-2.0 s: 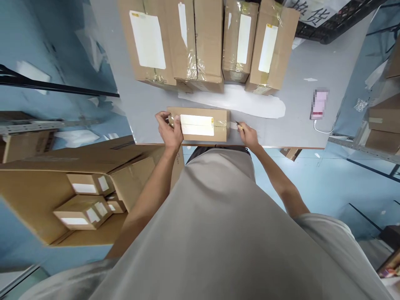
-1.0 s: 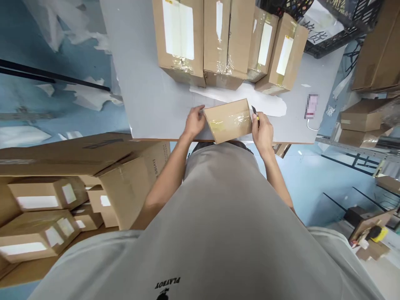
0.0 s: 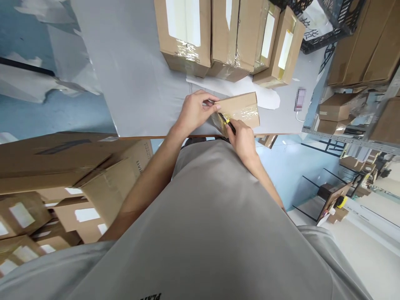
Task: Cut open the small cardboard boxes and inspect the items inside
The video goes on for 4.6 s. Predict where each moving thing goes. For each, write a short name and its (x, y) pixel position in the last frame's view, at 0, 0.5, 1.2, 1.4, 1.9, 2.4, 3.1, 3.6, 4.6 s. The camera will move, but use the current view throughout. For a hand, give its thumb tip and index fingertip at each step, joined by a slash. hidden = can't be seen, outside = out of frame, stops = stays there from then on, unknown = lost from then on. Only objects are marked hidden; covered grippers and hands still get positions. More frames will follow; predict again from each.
small cardboard box: (238, 112) (239, 114) (238, 114) (237, 116) (243, 114) (235, 112) (235, 111) (237, 111) (229, 116)
black and yellow utility knife: (228, 124) (224, 127) (225, 127) (232, 136) (282, 121) (287, 115) (277, 113) (275, 117) (271, 110)
left hand: (221, 107)/(219, 102) (221, 106)/(222, 104) (220, 104)/(221, 103) (220, 101)/(219, 101) (245, 110)/(241, 101) (252, 115)/(250, 106) (255, 113)/(252, 105) (256, 112)/(252, 105) (230, 128)/(202, 111)
right hand: (227, 124)/(225, 124) (227, 131)/(226, 132) (230, 136)/(226, 138) (234, 139)/(228, 142) (261, 122)/(258, 121) (260, 119)/(256, 112) (255, 117)/(252, 109) (259, 126)/(254, 123) (262, 113)/(262, 108)

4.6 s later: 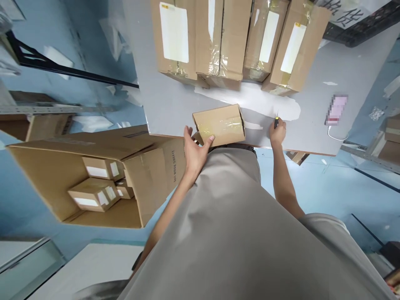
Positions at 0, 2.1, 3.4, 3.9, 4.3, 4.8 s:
small cardboard box: (219, 127) (222, 118) (224, 119) (223, 115) (223, 121) (222, 125)
black and yellow utility knife: (276, 122) (265, 128) stops
left hand: (214, 139)/(191, 120) (202, 115)/(200, 113) (217, 110)/(216, 110) (220, 85)/(215, 81) (218, 95)/(213, 85) (218, 130)/(222, 128)
right hand: (274, 124)/(277, 118) (248, 116)/(252, 118) (246, 116)/(249, 120) (244, 129)/(245, 127) (241, 144)/(242, 133) (233, 141)/(231, 129)

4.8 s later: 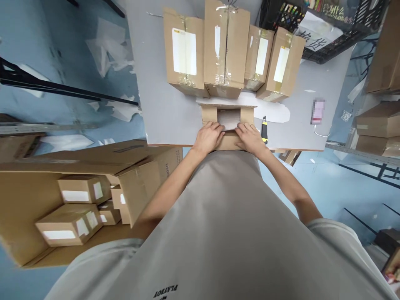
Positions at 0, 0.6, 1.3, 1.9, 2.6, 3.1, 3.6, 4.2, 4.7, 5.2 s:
small cardboard box: (228, 127) (230, 126) (239, 126) (228, 123) stops
colorful cartoon pack with teal back: hidden hidden (235, 120) (232, 120) (231, 120) (236, 120) (249, 131) (238, 122) (245, 115) (244, 114)
white protective wrapping: (229, 119) (229, 119) (217, 125) (214, 121) (216, 123) (231, 123) (232, 123) (229, 122) hidden hidden
left hand: (224, 133)/(226, 131) (214, 133)/(212, 125) (236, 130)/(239, 128) (227, 130)/(225, 126) (225, 133)/(226, 129) (226, 124)/(227, 122) (227, 125)/(233, 120) (223, 122)/(224, 113) (238, 116)/(234, 113) (241, 116)/(229, 113)
right hand: (236, 142)/(234, 131) (248, 137)/(253, 130) (248, 136)/(248, 127) (240, 122)/(240, 121) (237, 123)/(243, 119) (246, 128)/(245, 127) (254, 140)/(254, 141) (246, 126)/(245, 127) (250, 132)/(249, 127) (256, 124)/(257, 119)

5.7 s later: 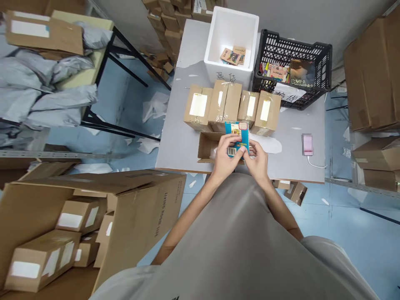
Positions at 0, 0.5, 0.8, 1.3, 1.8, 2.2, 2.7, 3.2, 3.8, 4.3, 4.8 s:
colorful cartoon pack with teal back: (237, 138) (240, 141) (238, 135) (237, 144) (233, 144) (232, 139) (242, 143) (229, 136) (234, 143) (232, 142) (221, 149)
left hand: (245, 147)/(238, 140) (230, 145)/(227, 145) (233, 149)/(231, 146) (221, 145)/(217, 135) (224, 146)/(223, 147) (225, 147)/(224, 146) (230, 145)/(227, 139) (227, 145)/(227, 140) (222, 142)/(220, 141) (223, 142)/(221, 139) (228, 147)/(230, 145)
right hand: (243, 149)/(244, 141) (247, 147)/(250, 141) (236, 152)/(239, 142) (246, 147)/(242, 144) (241, 144)/(240, 142) (240, 149)/(239, 143) (247, 146)/(244, 145) (240, 146)/(240, 139) (243, 146)/(237, 145) (240, 146)/(234, 144) (213, 165)/(210, 157)

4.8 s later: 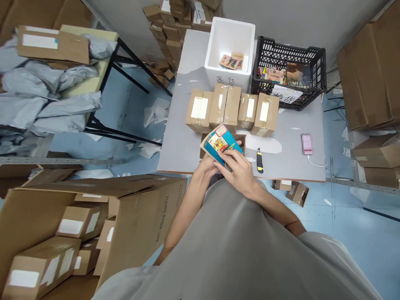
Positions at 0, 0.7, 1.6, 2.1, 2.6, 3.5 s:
colorful cartoon pack with teal back: (223, 148) (232, 140) (234, 146) (238, 140) (241, 135) (222, 139)
left hand: (229, 144)/(231, 144) (224, 148)/(216, 140) (219, 143)/(220, 145) (237, 149)/(240, 144) (237, 143)/(241, 137) (218, 133)/(222, 132)
right hand: (215, 162)/(212, 155) (245, 144)/(240, 141) (244, 146)/(243, 151) (237, 141)/(234, 142) unknown

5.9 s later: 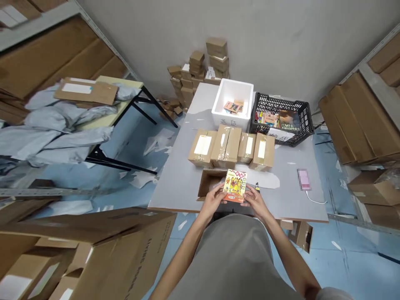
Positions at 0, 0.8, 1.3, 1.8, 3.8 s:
small cardboard box: (217, 185) (217, 185) (212, 195) (219, 223) (354, 235)
colorful cartoon pack with teal back: (235, 186) (228, 108) (228, 108) (228, 108) hidden
white protective wrapping: (221, 183) (221, 183) (215, 194) (223, 217) (353, 232)
left hand: (228, 191)/(227, 181) (195, 176)/(196, 181) (190, 191)/(196, 194) (202, 227)/(203, 216) (339, 235)/(337, 230)
right hand: (243, 193)/(242, 183) (249, 183)/(249, 184) (236, 193)/(238, 188) (246, 224)/(248, 215) (371, 269)/(362, 264)

